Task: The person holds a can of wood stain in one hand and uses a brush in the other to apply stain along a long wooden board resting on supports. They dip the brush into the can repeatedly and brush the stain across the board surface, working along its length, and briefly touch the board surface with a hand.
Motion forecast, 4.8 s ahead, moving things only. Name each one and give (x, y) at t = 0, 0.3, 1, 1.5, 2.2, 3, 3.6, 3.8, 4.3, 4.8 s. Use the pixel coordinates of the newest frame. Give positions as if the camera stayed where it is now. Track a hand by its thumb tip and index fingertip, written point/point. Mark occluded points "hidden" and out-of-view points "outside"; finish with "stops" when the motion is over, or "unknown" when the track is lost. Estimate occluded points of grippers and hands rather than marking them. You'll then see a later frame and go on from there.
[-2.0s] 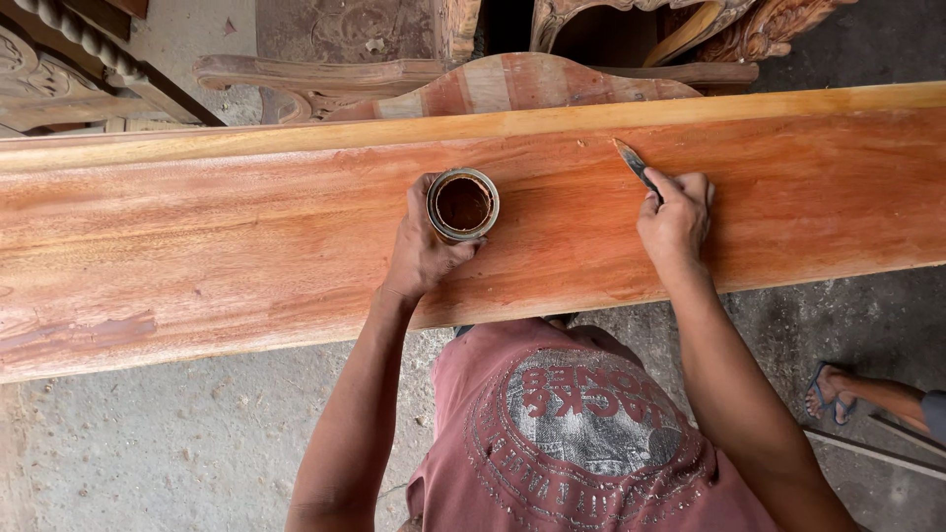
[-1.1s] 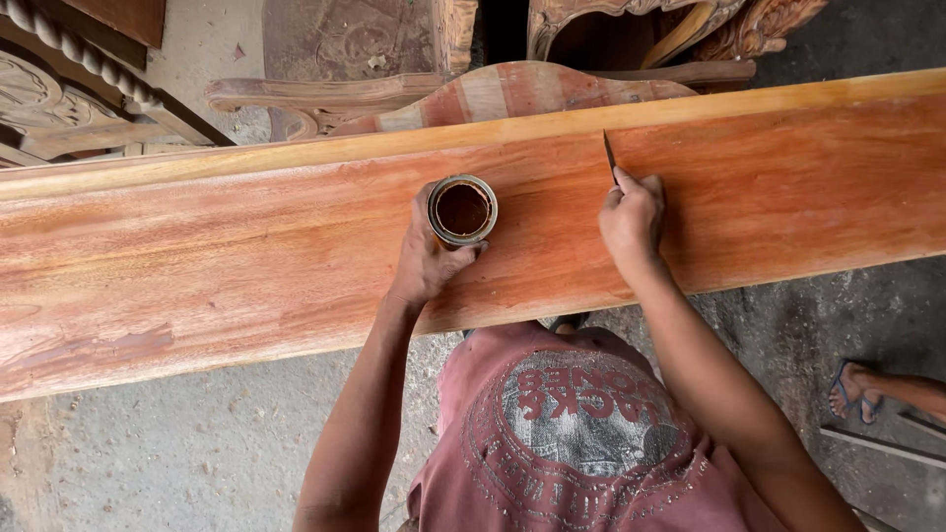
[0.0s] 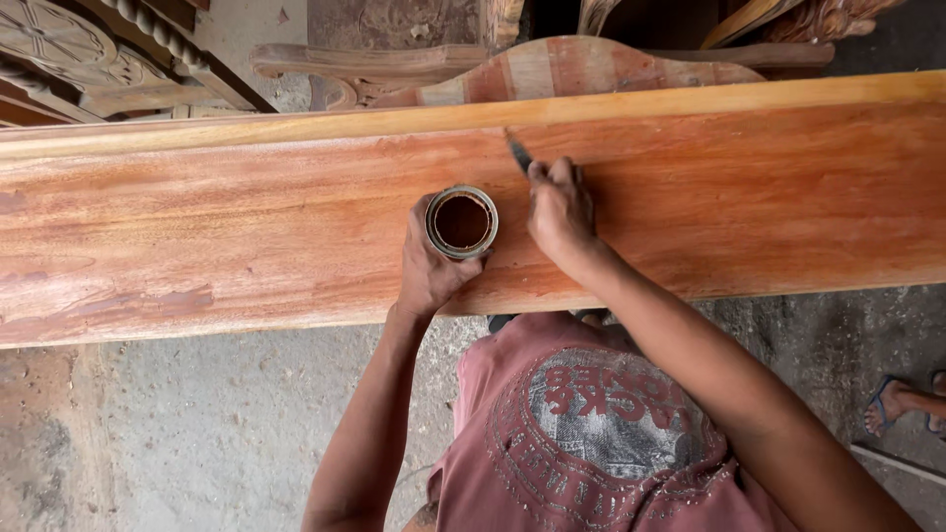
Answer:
open yellow tin can: (461, 222) (463, 222) (458, 220) (485, 240) (548, 281) (670, 445) (531, 373) (486, 321) (529, 186) (533, 180)
narrow metal applicator knife: (520, 155) (559, 143) (609, 190) (605, 222) (796, 368) (820, 421) (736, 409) (688, 412) (681, 347) (689, 266)
left hand: (489, 250)/(443, 195) (487, 250)/(448, 199) (488, 250)/(436, 195) (506, 268)/(455, 204) (586, 316)/(519, 248) (707, 492)/(633, 402) (542, 408)/(510, 336) (505, 359)/(464, 291) (556, 219)/(511, 149) (550, 220)/(519, 146)
right hand: (547, 183)/(547, 177) (567, 174)/(565, 152) (632, 210)/(614, 191) (641, 249)/(626, 227) (811, 408)/(815, 387) (839, 455)/(834, 433) (744, 438)/(752, 421) (700, 440)/(703, 424) (696, 377)/(698, 359) (700, 304)/(699, 281)

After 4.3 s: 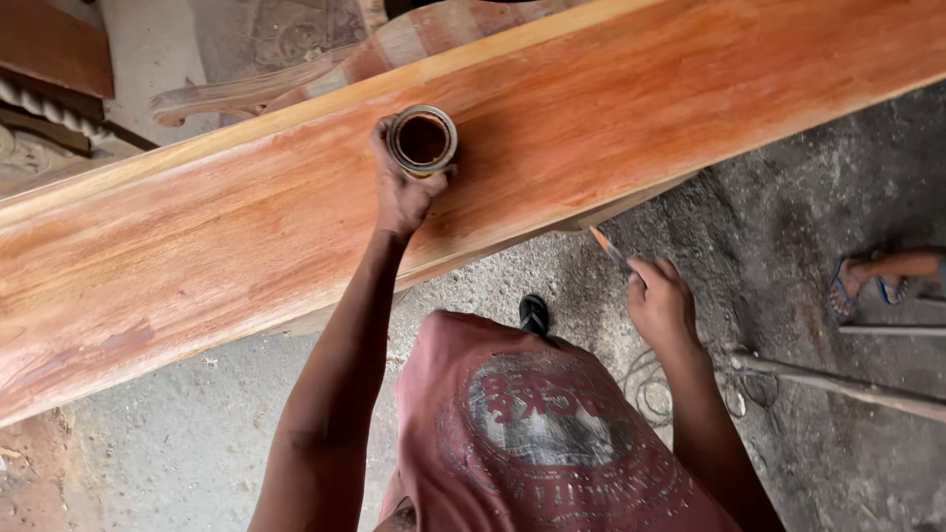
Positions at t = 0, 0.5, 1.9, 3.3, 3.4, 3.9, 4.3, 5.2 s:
open yellow tin can: (423, 140) (426, 135) (426, 134) (425, 136) (424, 135) (423, 137) (421, 160) (537, 241)
narrow metal applicator knife: (615, 254) (600, 181) (602, 195) (600, 189) (560, 217) (629, 224) (647, 234) (561, 245)
left hand: (458, 164)/(395, 111) (453, 167)/(404, 108) (456, 168)/(405, 108) (455, 169)/(404, 108) (456, 170)/(404, 110) (449, 170)/(402, 110) (451, 185)/(385, 134) (531, 276)/(528, 201)
right hand: (636, 276)/(633, 260) (622, 212)/(613, 191) (618, 214)/(626, 216) (605, 226)/(597, 200) (600, 237)/(585, 209) (633, 247)/(630, 229) (659, 268)/(662, 249) (571, 258)/(561, 239)

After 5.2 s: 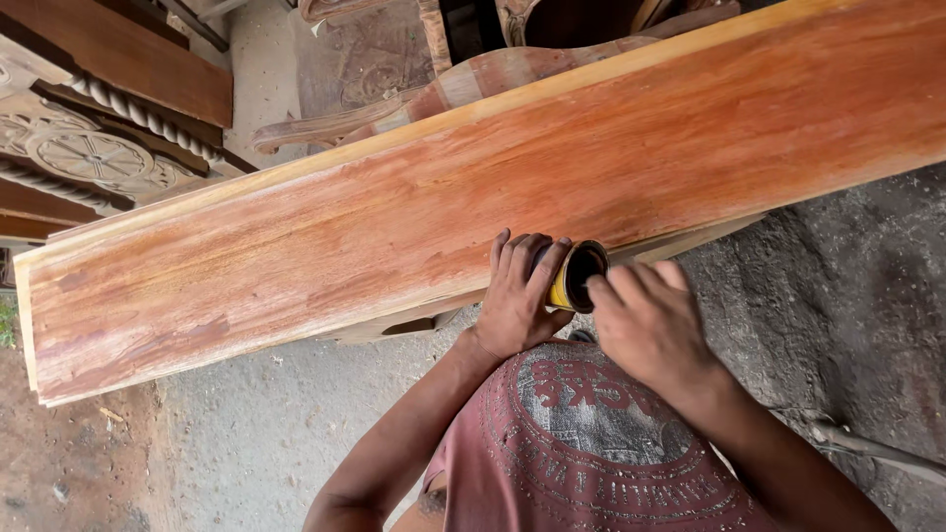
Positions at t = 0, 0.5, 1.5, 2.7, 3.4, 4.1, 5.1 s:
open yellow tin can: (573, 276) (577, 261) (501, 170) (502, 172) (506, 173) (491, 180) outside
narrow metal applicator knife: (596, 282) (634, 284) (670, 226) (644, 240) (593, 278) (719, 266) (808, 55)
left hand: (567, 311)/(566, 238) (574, 298)/(562, 224) (519, 208)/(485, 148) (524, 206)/(486, 150) (526, 209)/(494, 152) (519, 211)/(473, 160) outside
right hand: (606, 297)/(597, 277) (670, 296)/(670, 281) (689, 262)/(685, 240) (658, 270)/(651, 245) (620, 294)/(615, 278) (737, 292)/(735, 280) (838, 79)/(829, 52)

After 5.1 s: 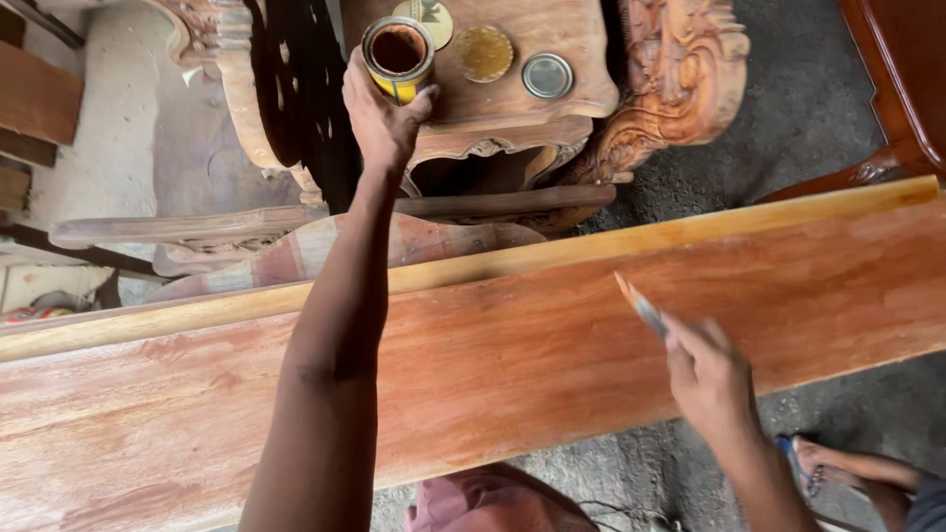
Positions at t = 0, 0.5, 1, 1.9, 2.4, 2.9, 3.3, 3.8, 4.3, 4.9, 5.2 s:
open yellow tin can: (398, 58) (410, 60) (398, 109) stops
narrow metal applicator knife: (646, 309) (450, 67) hidden hidden hidden hidden hidden hidden hidden hidden hidden
long reddish wooden board: (429, 377) (429, 377) (429, 377) (429, 377) (437, 358) (439, 351) (471, 443) (509, 394) (482, 372) (464, 328) (464, 321)
left hand: (431, 92)/(370, 41) (447, 101)/(373, 49) (387, 404)/(334, 389) (360, 427)/(363, 429) (380, 419)/(379, 424) (390, 416)/(389, 423) outside (321, 497)/(336, 500) (363, 522)/(295, 530) (435, 398)/(386, 400) (418, 312)/(366, 310)
right hand: (666, 342)/(662, 312) (486, 79)/(469, 64) unknown

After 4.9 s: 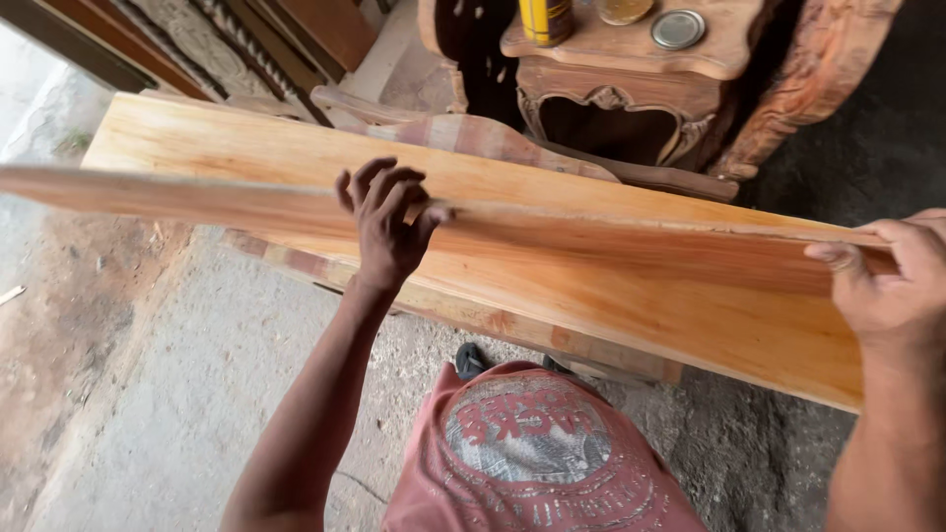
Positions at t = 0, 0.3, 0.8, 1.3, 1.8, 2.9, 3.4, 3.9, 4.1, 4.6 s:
long reddish wooden board: (525, 232) (536, 246) (557, 263) (521, 249) stops
left hand: (456, 209)/(425, 198) (481, 164)/(449, 155) (513, 165)/(479, 147) (543, 271)/(520, 229) (531, 271)/(514, 229) (335, 247)/(320, 225) (345, 249)/(324, 223) (345, 249)/(324, 222) (345, 248)/(323, 221) (340, 253)/(317, 228)
right hand: (810, 257)/(868, 248) (805, 239)/(839, 245) (758, 205)/(784, 216) (589, 238)/(598, 220) (587, 236)/(599, 223) (553, 257)/(573, 244) (539, 259)/(557, 240) (539, 255)/(559, 238) (529, 250)/(548, 232) (580, 73)/(588, 53)

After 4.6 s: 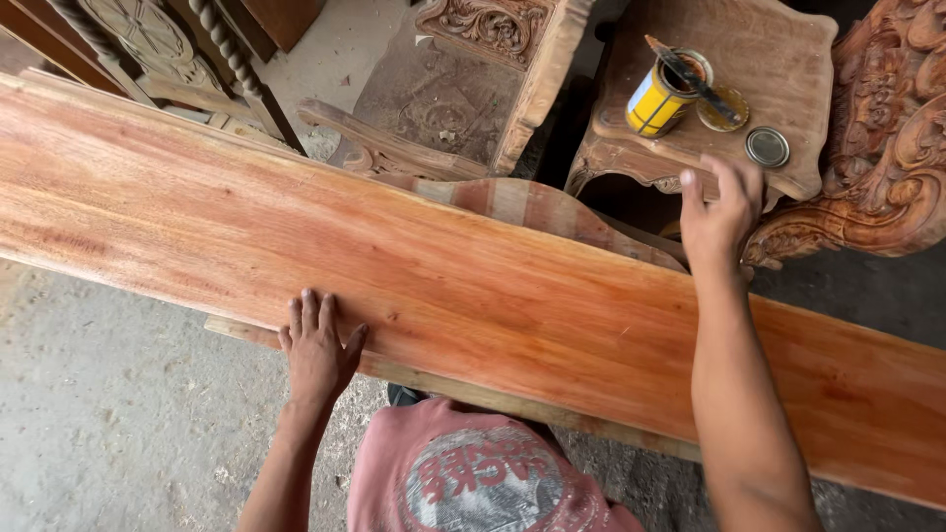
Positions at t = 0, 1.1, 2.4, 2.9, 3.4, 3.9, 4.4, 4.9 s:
open yellow tin can: (667, 95) (630, 190) (81, 337) (79, 334) (88, 333) (85, 342) (54, 363) (30, 356)
narrow metal applicator knife: (692, 80) (653, 208) (355, 218) (351, 211) (388, 213) (365, 199) (250, 309) (301, 249)
left hand: (365, 327)/(329, 293) (610, 222)/(612, 147) (132, 365)/(52, 311) (130, 364)/(52, 307) (136, 362)/(63, 307) (134, 370)/(60, 317) (102, 384)/(29, 346) (84, 377)/(4, 340)
right hand: (686, 177)/(701, 162) (677, 243)/(670, 218) (377, 242)/(375, 216) (376, 235)/(372, 214) (381, 242)/(382, 222) (359, 223)/(359, 215) (309, 290)/(307, 291) (356, 242)/(351, 252)

